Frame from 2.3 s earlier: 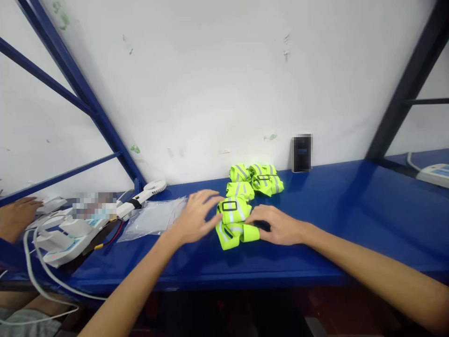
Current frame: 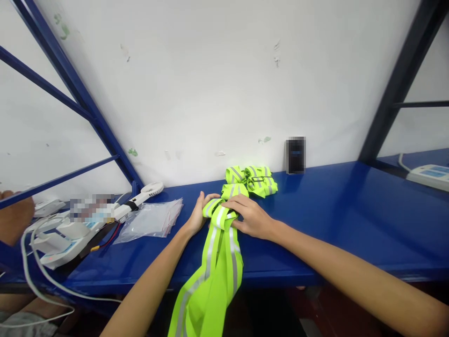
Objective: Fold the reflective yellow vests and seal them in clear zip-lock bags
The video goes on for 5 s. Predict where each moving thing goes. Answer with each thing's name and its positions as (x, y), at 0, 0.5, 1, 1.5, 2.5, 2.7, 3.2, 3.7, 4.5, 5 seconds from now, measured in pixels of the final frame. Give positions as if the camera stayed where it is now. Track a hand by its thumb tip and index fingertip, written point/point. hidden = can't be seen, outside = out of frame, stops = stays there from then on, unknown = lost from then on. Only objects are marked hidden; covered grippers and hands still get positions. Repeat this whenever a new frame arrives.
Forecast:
reflective yellow strap vest: (220, 245) (233, 241) (226, 243) (228, 244) (232, 248) (232, 249) (233, 250) (231, 247) (232, 242) (235, 239)
left hand: (205, 191)/(221, 196) (225, 219)/(219, 188) (209, 193)/(219, 208) (220, 204)/(222, 201) (229, 211)/(229, 204) (228, 209)/(229, 202) (229, 211)/(228, 204) (224, 207)/(226, 198) (227, 203)/(230, 199) (234, 197)/(235, 196)
right hand: (231, 220)/(219, 207) (233, 195)/(232, 191) (229, 209)/(239, 210) (231, 203)/(228, 198) (238, 208)/(231, 188) (240, 208)/(231, 187) (236, 210)/(227, 200) (229, 207)/(226, 195) (234, 198)/(232, 186) (239, 194)/(236, 183)

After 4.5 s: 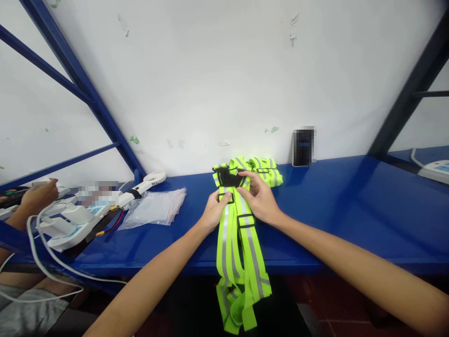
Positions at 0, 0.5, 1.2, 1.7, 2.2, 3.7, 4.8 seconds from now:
left hand: (232, 192)/(235, 189) (239, 187)/(239, 186) (237, 187)/(240, 186) (240, 191)/(242, 185) (241, 195)/(243, 189) unknown
right hand: (240, 187)/(237, 175) (244, 184)/(241, 172) (244, 184)/(245, 163) (246, 185)/(242, 166) (246, 186)/(241, 167) (240, 191)/(236, 182) (242, 192)/(242, 165)

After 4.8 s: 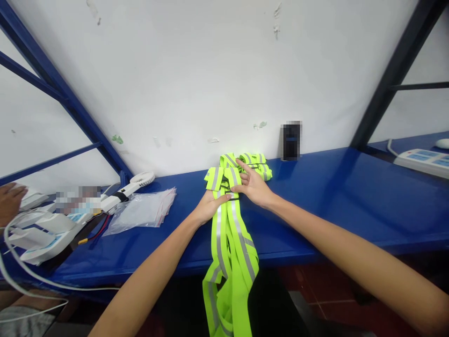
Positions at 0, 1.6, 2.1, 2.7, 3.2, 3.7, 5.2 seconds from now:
left hand: (233, 195)/(232, 184) (214, 180)/(227, 181) (228, 187)/(230, 183) (231, 189)/(235, 185) (235, 193)/(237, 187) (231, 193)/(231, 187) (228, 193)/(236, 186)
right hand: (232, 189)/(231, 162) (232, 189)/(229, 182) (234, 181)/(240, 180) (234, 182)/(235, 171) (233, 183)/(232, 170) (231, 191)/(225, 183) (231, 183)/(230, 162)

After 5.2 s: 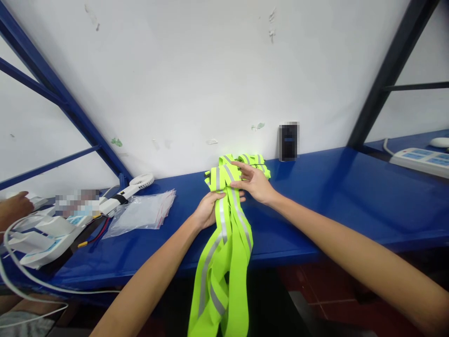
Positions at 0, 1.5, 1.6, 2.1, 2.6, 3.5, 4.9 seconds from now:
reflective yellow strap vest: (227, 221) (224, 222) (223, 222) (223, 221) (221, 220) (220, 220) (221, 210)
left hand: (227, 194)/(235, 187) (235, 203)/(237, 198) (234, 201)/(235, 195) (234, 201)/(234, 191) (235, 202)/(235, 192) (235, 200)/(235, 191) (231, 205)/(232, 196)
right hand: (230, 184)/(229, 163) (230, 192)/(228, 171) (231, 193)/(226, 173) (238, 192)/(220, 180) (239, 191)/(222, 181) (232, 189)/(223, 180) (230, 195)/(228, 177)

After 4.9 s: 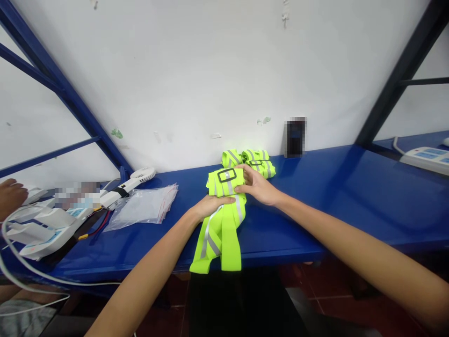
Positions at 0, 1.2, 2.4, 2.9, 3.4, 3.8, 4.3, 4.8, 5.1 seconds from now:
reflective yellow strap vest: (224, 206) (225, 202) (224, 199) (225, 199) (226, 199) (228, 193) (226, 192) (223, 193) (226, 185)
left hand: (235, 201)/(235, 192) (237, 201)/(236, 197) (221, 181)/(231, 181) (223, 196)/(231, 181) (224, 204)/(229, 178) (225, 197)/(225, 176) (212, 177)/(227, 178) (211, 175)/(224, 176) (208, 175)/(228, 173)
right hand: (235, 191)/(233, 172) (231, 189)/(230, 171) (237, 192)/(223, 173) (234, 182)/(227, 166) (232, 188)/(226, 173) (231, 187)/(227, 171) (235, 191)/(223, 178) (230, 207)/(219, 183) (235, 182)/(229, 166)

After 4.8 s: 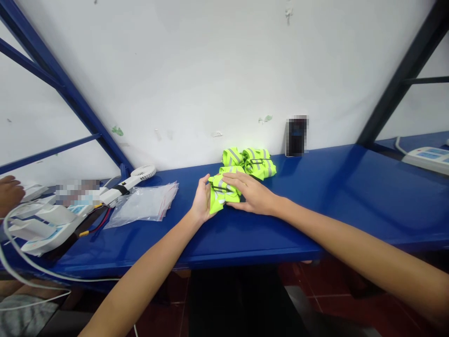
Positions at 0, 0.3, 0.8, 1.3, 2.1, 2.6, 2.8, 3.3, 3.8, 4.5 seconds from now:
reflective yellow strap vest: (223, 191) (226, 184) (233, 186) (231, 189) (231, 183) (217, 181) (218, 181) (218, 181) (218, 182) (216, 185)
left hand: (212, 174)/(225, 174) (208, 174)/(229, 171) (226, 183)/(225, 170) (229, 183)/(226, 174) (225, 175)/(224, 172) (214, 171)/(210, 170) (214, 171)/(211, 170) (211, 171)/(215, 171) (213, 171)/(212, 166) (212, 173)/(205, 169)
right hand: (231, 205)/(220, 182) (236, 180)/(230, 164) (235, 175)/(230, 172) (233, 180)/(228, 175) (238, 169)/(235, 171) (222, 167)/(219, 164) (217, 170)/(217, 166) (223, 166)/(219, 166) (217, 171)/(217, 171) (218, 173)/(211, 169)

